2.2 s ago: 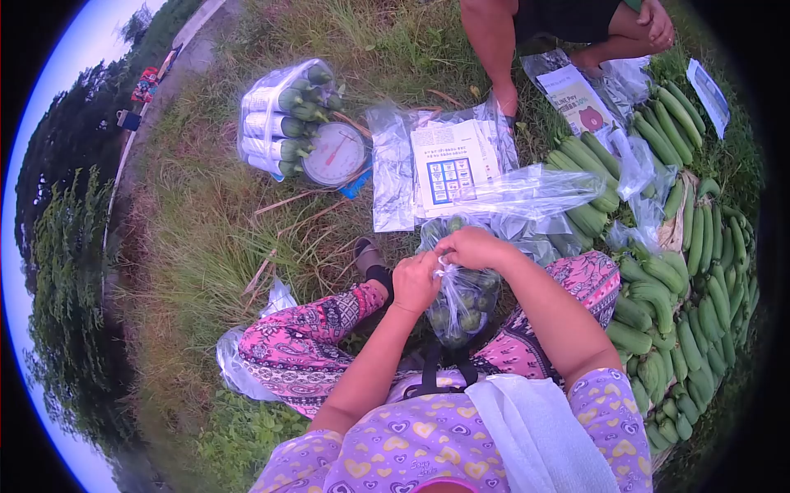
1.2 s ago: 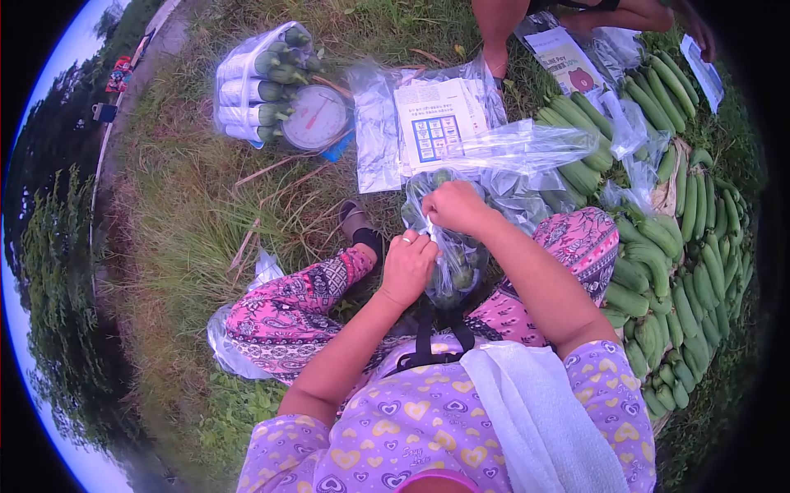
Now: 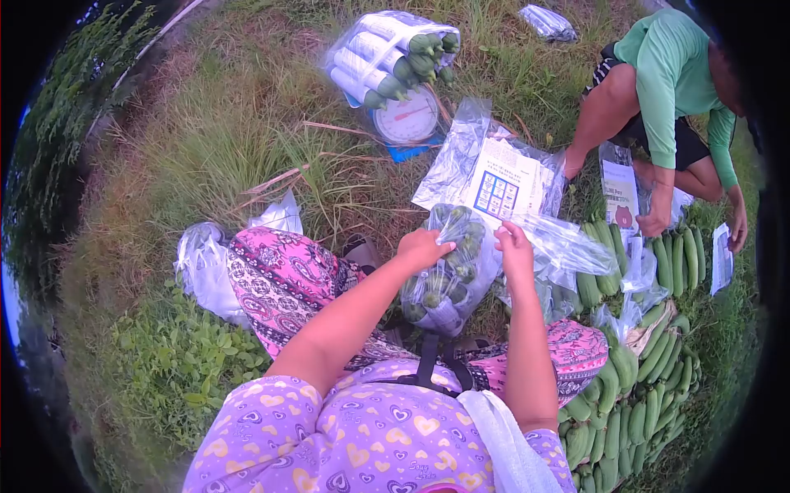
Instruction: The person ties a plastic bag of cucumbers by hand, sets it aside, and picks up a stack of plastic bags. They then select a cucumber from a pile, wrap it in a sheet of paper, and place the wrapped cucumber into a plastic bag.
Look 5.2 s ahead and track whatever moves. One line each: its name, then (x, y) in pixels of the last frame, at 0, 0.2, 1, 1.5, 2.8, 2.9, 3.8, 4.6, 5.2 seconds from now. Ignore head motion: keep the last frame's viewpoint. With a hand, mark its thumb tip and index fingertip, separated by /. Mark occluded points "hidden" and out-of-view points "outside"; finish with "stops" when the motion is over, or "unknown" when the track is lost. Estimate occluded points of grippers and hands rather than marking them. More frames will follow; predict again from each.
clear plastic bag of wrapped cucumbers: (451, 271) (451, 278) (466, 277) (434, 260) (217, 204) (214, 193) (210, 201) stops
clear plastic bag of wrapped cucumbers: (390, 58) (390, 58) (390, 58) (390, 58) (390, 58) (390, 58) (394, 59) (389, 148) (446, 280)
left hand: (455, 246)/(435, 235) (462, 256)/(450, 248) (468, 263)/(459, 263) (428, 235)/(429, 238) (188, 203)/(184, 206) (188, 184)/(178, 185) (391, 30)/(388, 36) (395, 75)/(384, 82) (432, 262)/(431, 271)
right hand: (499, 230)/(502, 225) (464, 230)/(475, 213) (508, 270)/(494, 270) (485, 296)/(474, 298) (455, 274)/(461, 268) (454, 266)/(460, 258) (460, 229)/(456, 224) (424, 172)/(407, 162) (485, 291)/(475, 285)

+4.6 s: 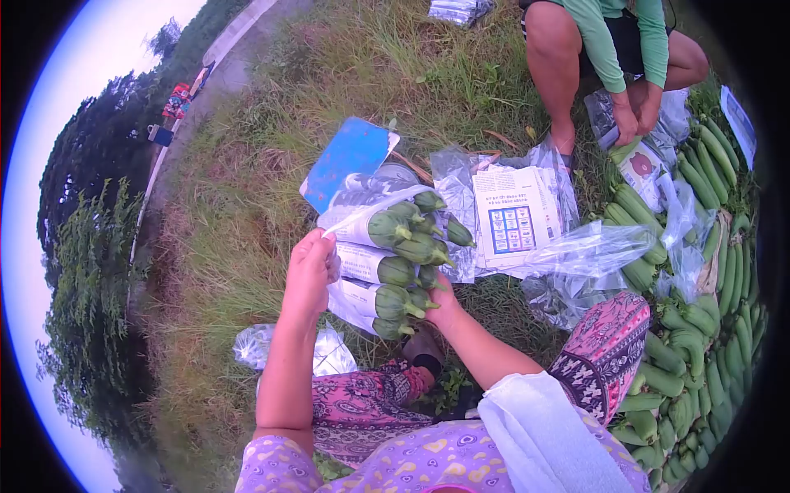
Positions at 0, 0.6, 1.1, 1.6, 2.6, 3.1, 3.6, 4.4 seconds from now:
clear plastic bag of wrapped cucumbers: (385, 255) (496, 342) (493, 337) (476, 339) (487, 336) (484, 339) (494, 344) (471, 349)
left hand: (331, 234)/(326, 250) (462, 362)/(464, 369) (441, 346)/(444, 356) (441, 346)/(448, 344) (465, 352)/(466, 359) (453, 364)/(447, 340) (464, 365)/(454, 338) (447, 377)/(431, 352)
right hand: (426, 264)/(407, 262) (535, 337)/(524, 334) (533, 332)/(533, 332) (501, 349)/(504, 347) (516, 340)/(518, 337) (513, 344)/(514, 340) (511, 353)/(519, 352) (478, 361)/(477, 356)

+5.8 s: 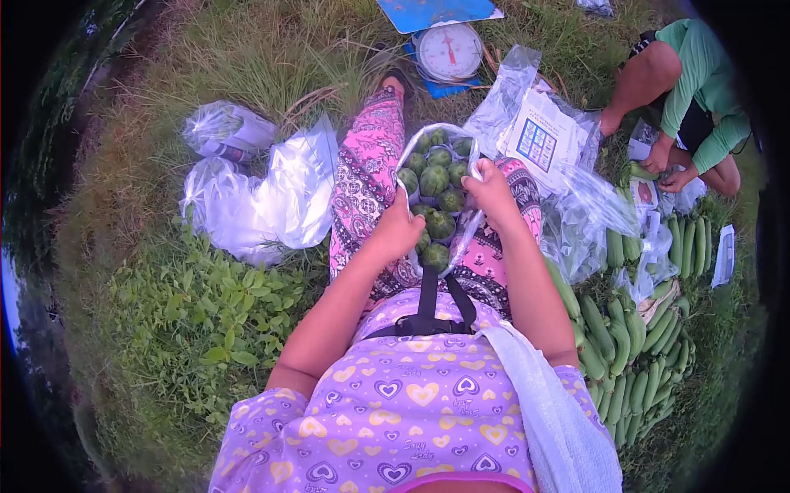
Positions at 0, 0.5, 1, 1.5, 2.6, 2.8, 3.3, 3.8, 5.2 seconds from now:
clear plastic bag of wrapped cucumbers: (437, 197) (446, 192) (448, 192) (450, 193) (447, 194) (448, 190) (449, 183) (451, 184) (443, 185)
left hand: (417, 216)/(397, 185) (419, 157)/(407, 149) (417, 133)/(410, 129) (411, 141)/(398, 131) (375, 170)/(366, 170) (368, 163)/(359, 166) (405, 149)/(400, 122) (472, 172)/(465, 146) (458, 157)/(460, 135)
right hand: (464, 180)/(465, 169) (484, 174)/(485, 177) (498, 153)/(497, 147) (521, 173)/(524, 165) (538, 192)/(540, 192) (541, 188)/(543, 187) (531, 206)/(532, 203) (504, 192)/(508, 183) (476, 162)/(472, 140)

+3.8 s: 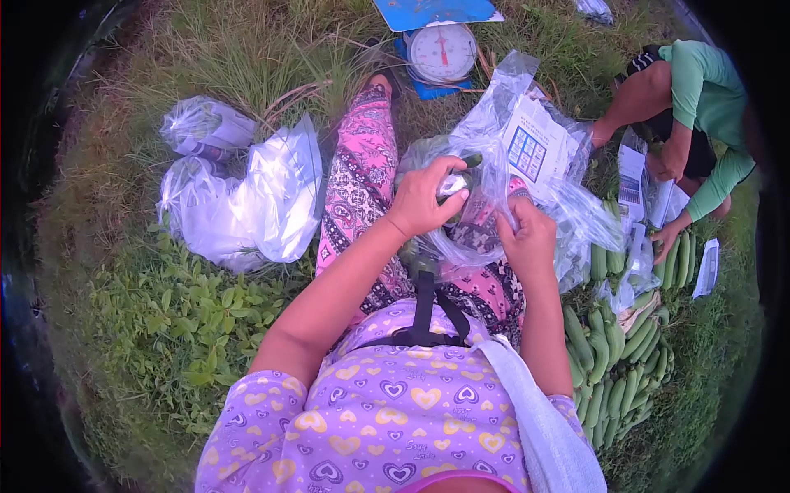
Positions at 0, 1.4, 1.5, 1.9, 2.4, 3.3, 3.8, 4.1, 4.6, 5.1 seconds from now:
left hand: (464, 194)/(459, 166) (450, 177)/(452, 151) (454, 178)/(455, 147) (444, 171)/(461, 149) (436, 169)/(444, 160) (452, 167)/(451, 183) (450, 187)/(447, 181) (449, 183)/(440, 180) (431, 195)/(422, 199) (425, 226)/(412, 234)
right hand: (497, 217)/(502, 209) (469, 182)/(465, 159) (460, 181)/(454, 162) (470, 158)/(474, 154) (445, 202)/(452, 178) (455, 202)/(448, 187) (459, 180)/(455, 189) (451, 168)/(442, 176) (437, 156)/(446, 156) (440, 146)/(452, 148)

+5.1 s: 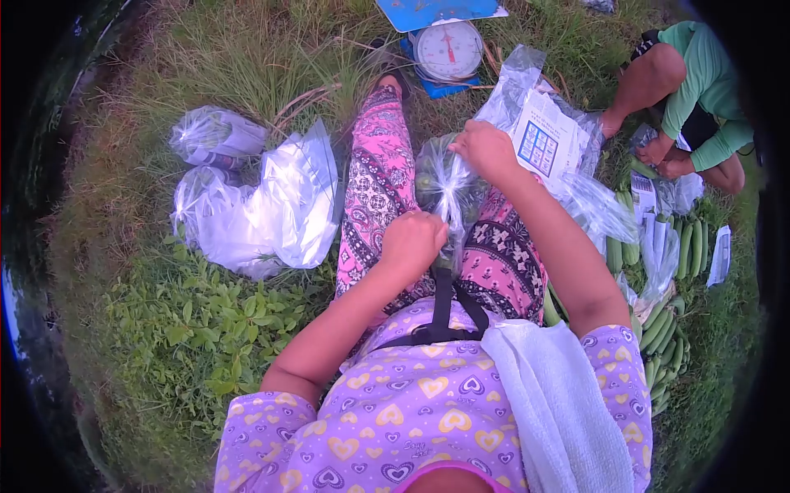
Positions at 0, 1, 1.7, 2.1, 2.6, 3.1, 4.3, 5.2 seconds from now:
clear plastic bag of wrapped cucumbers: (446, 201) (451, 183) (442, 177) (442, 175) (455, 181) (464, 200) (484, 172) (485, 175)
left hand: (444, 226)/(430, 235) (450, 204)/(444, 224) (428, 239)/(412, 254) (423, 241)/(406, 256) (429, 155)/(427, 181) (482, 220)/(462, 182) (392, 92)/(394, 90) (381, 99)/(381, 98)
right hand: (453, 146)/(465, 147) (434, 161)/(459, 158) (438, 151)/(462, 148) (444, 149)/(467, 147) (466, 204)/(481, 211) (458, 199)/(454, 204) (483, 203)/(492, 222) (481, 203)/(490, 222)

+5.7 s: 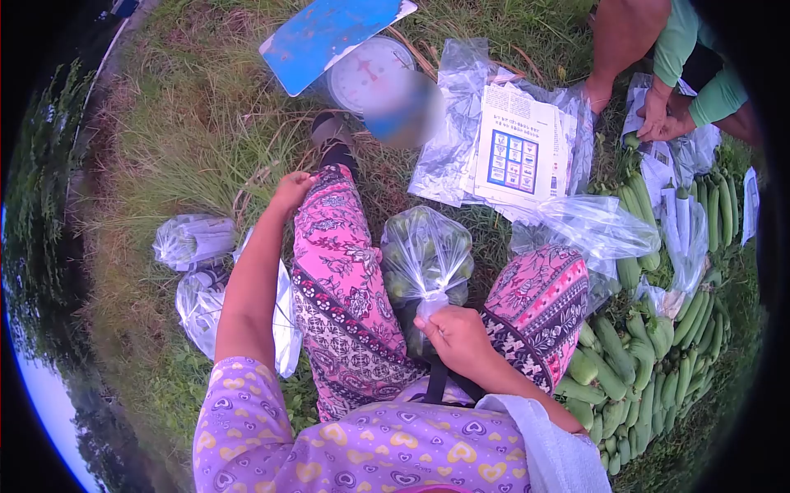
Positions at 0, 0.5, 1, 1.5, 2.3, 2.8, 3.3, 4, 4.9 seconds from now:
clear plastic bag of wrapped cucumbers: (426, 274) (425, 282) (434, 327) (426, 336) (382, 338) (398, 326) (402, 343) (425, 326) (438, 315)
left hand: (315, 177)/(314, 181) (336, 147)/(330, 136) (425, 341)/(427, 321) (431, 316)/(430, 310) (406, 309)/(413, 311) (409, 315)/(419, 304) (404, 330)/(415, 327) (415, 321)/(411, 319) (428, 290)/(415, 294)
right hand: (417, 322)/(438, 333) (416, 323)/(435, 331) (431, 336)/(430, 329) (453, 307)/(446, 299) (388, 335)/(382, 310) (435, 336)/(447, 333) (425, 335)/(412, 326) (428, 307)/(424, 295) (434, 287)/(423, 278)

